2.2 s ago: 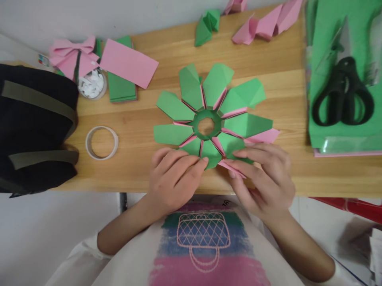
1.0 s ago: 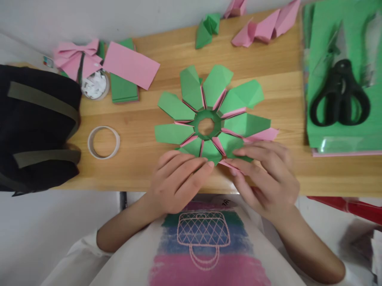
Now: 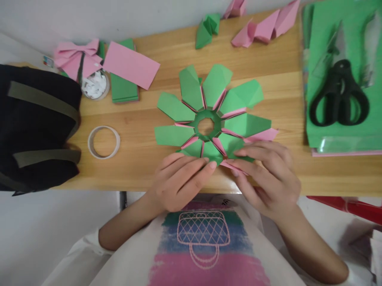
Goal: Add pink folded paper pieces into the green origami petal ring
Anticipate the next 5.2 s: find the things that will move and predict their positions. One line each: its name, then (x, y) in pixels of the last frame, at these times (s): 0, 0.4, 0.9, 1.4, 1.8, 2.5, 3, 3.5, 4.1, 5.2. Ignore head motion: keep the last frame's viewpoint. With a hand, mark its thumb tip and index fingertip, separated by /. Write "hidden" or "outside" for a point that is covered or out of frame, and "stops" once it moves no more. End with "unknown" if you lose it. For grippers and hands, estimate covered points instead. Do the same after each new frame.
green origami petal ring: (207, 125) (207, 125) (207, 125) (206, 126) (201, 122) (197, 125) (195, 124) stops
left hand: (202, 172)/(214, 166) (203, 172)/(215, 166) (203, 172)/(214, 165) (202, 172)/(214, 166) (200, 158)/(214, 156) (201, 164)/(214, 157) (208, 168)/(213, 165) (208, 165)/(215, 162) (208, 163)/(214, 157) (212, 165)/(217, 158)
right hand: (235, 167)/(228, 165) (235, 167)/(228, 165) (234, 168)/(228, 165) (230, 164)/(228, 162) (225, 160)/(225, 151) (228, 153)/(225, 152) (230, 160)/(224, 158) (238, 158)/(229, 154) (235, 155)/(225, 153) (229, 159)/(221, 157)

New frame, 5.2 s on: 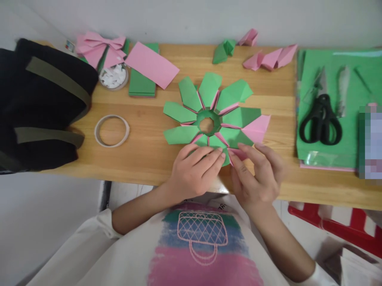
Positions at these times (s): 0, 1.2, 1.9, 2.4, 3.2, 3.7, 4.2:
green origami petal ring: (208, 123) (217, 112) (238, 143) (239, 139) (249, 164) outside (213, 109)
left hand: (220, 162)/(225, 156) (215, 145)/(209, 146) (255, 155)/(246, 157) (254, 151)/(245, 150) (244, 156)/(235, 163) unknown
right hand: (233, 160)/(228, 156) (234, 147)/(236, 133) (256, 165)/(247, 164) (261, 153)/(241, 174) (236, 179)/(228, 159) (221, 141)/(211, 131) (249, 135)/(243, 129)

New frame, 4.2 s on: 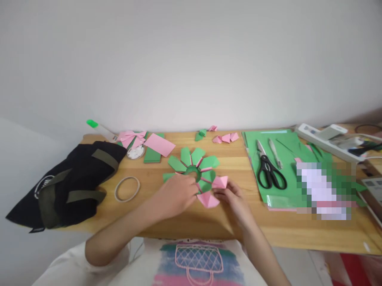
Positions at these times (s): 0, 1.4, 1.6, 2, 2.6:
green origami petal ring: (193, 172) (190, 171) (182, 173) stops
white tape roll: (127, 189) (126, 185) (141, 187) (151, 208) (157, 217)
left hand: (196, 193)/(194, 197) (133, 194)/(137, 193) (140, 196)/(142, 194) (158, 215)/(164, 193) (162, 222)/(169, 211)
right hand: (218, 186)/(217, 181) (200, 199)/(198, 192) (190, 209)/(185, 194) (183, 190)/(170, 186) (185, 198)/(173, 192)

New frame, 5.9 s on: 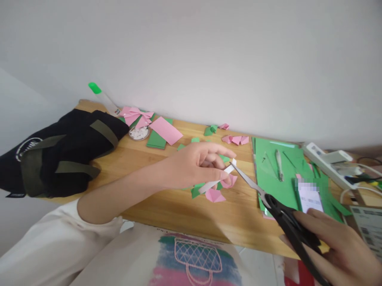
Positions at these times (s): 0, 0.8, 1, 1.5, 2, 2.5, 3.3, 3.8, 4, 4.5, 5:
green origami petal ring: (206, 176) (206, 176) (206, 176) (206, 176) (206, 176) (206, 176) (198, 169) (198, 169) (199, 168) (203, 165) (206, 170)
white tape roll: (215, 180) (214, 182) (167, 156) (137, 164) (133, 167) stops
black-handled scissors: (276, 207) (281, 198) (279, 184) (264, 176) stops
small white piece of tape: (233, 162) (233, 157) (220, 161) (194, 169) (174, 175) (184, 178) hidden hidden hidden hidden hidden
left hand: (231, 178)/(237, 161) (220, 176)/(230, 159) (171, 160)/(175, 141) (143, 167)/(147, 160) (174, 175)/(175, 176) (182, 180)/(187, 179) (174, 182)/(186, 172) (179, 177)/(187, 177) (184, 178)/(190, 178) (195, 174)/(196, 175) (196, 193)/(198, 187)
right hand: (287, 234)/(298, 242) (282, 216)/(293, 226) (277, 195)/(284, 204) (260, 180)/(270, 187) (217, 177)/(219, 175) (186, 180)/(186, 181) (243, 195)/(255, 181) (204, 195)/(197, 173) (209, 193)/(206, 170) (221, 195)/(251, 178) (226, 196)/(254, 179)

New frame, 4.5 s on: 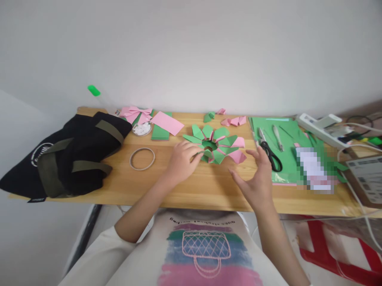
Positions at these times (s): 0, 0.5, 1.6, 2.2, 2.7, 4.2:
small white piece of tape: hidden hidden hidden hidden (271, 127) (242, 80)
left hand: (203, 152)/(205, 154) (208, 171)/(208, 166) (173, 118)/(181, 118) (233, 121)/(226, 119) (233, 116)/(228, 121) (212, 109)/(220, 109)
right hand: (230, 167)/(255, 144) (235, 170)/(258, 148) (251, 147)/(262, 133) (255, 136)/(259, 131) (263, 136)/(269, 129) (232, 110)/(241, 83)

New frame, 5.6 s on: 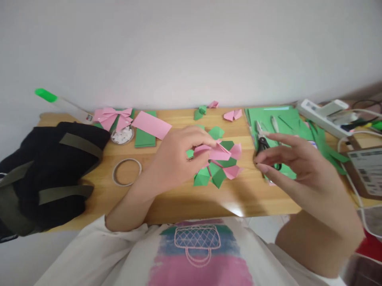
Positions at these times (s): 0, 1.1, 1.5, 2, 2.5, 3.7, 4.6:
green origami petal ring: (212, 161) (207, 153) (204, 144) (207, 142) (207, 143) (206, 147) (205, 147)
pink folded paper piece: (214, 153) (179, 186) (180, 167) (174, 168) stops
small white piece of tape: (264, 133) (247, 147) (247, 145) (244, 148) (260, 158) (240, 169) hidden
left hand: (209, 149)/(220, 153) (175, 185)/(187, 189) (174, 167)/(186, 164) (184, 169)/(192, 158) (184, 165)/(187, 161) (227, 170)/(224, 167) (222, 168)/(222, 169)
right hand: (259, 166)/(264, 134) (234, 166)/(247, 147) (230, 166)/(247, 146) (226, 168)/(244, 149) (233, 175)/(260, 157) (239, 179)/(243, 172) (225, 180)/(229, 161)

